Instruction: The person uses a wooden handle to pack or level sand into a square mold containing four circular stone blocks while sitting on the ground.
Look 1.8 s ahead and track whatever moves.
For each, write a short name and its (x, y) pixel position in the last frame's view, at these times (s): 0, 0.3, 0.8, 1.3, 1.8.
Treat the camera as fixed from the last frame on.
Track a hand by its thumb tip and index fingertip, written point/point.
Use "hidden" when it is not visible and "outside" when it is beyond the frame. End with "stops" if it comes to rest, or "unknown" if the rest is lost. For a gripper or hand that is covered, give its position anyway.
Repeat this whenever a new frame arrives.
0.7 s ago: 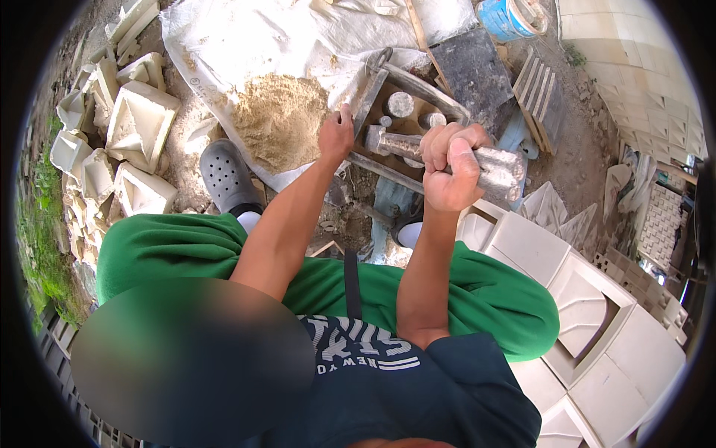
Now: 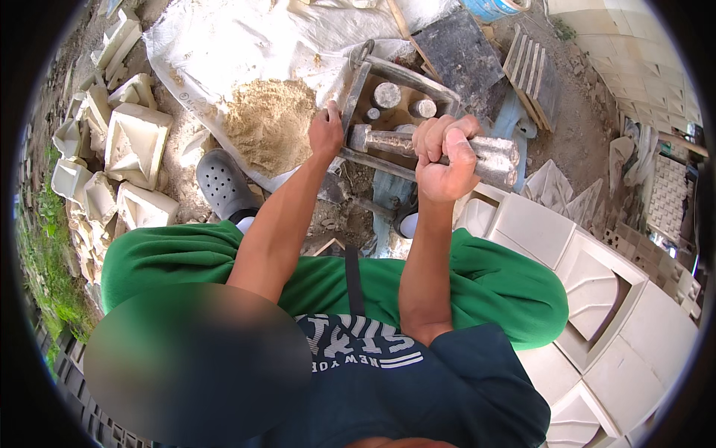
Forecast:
worn tamping handle with wide ends: (436, 150) (438, 154) (427, 149) (413, 135) (418, 140)
left hand: (332, 102)/(338, 117) (331, 104)/(337, 119) (331, 104)/(337, 118) (331, 104)/(338, 121) (308, 114)/(309, 121)
right hand: (452, 134)/(446, 148) (454, 137)/(451, 152) (428, 133)/(428, 149) (416, 114)/(416, 129) (415, 120)/(416, 134)

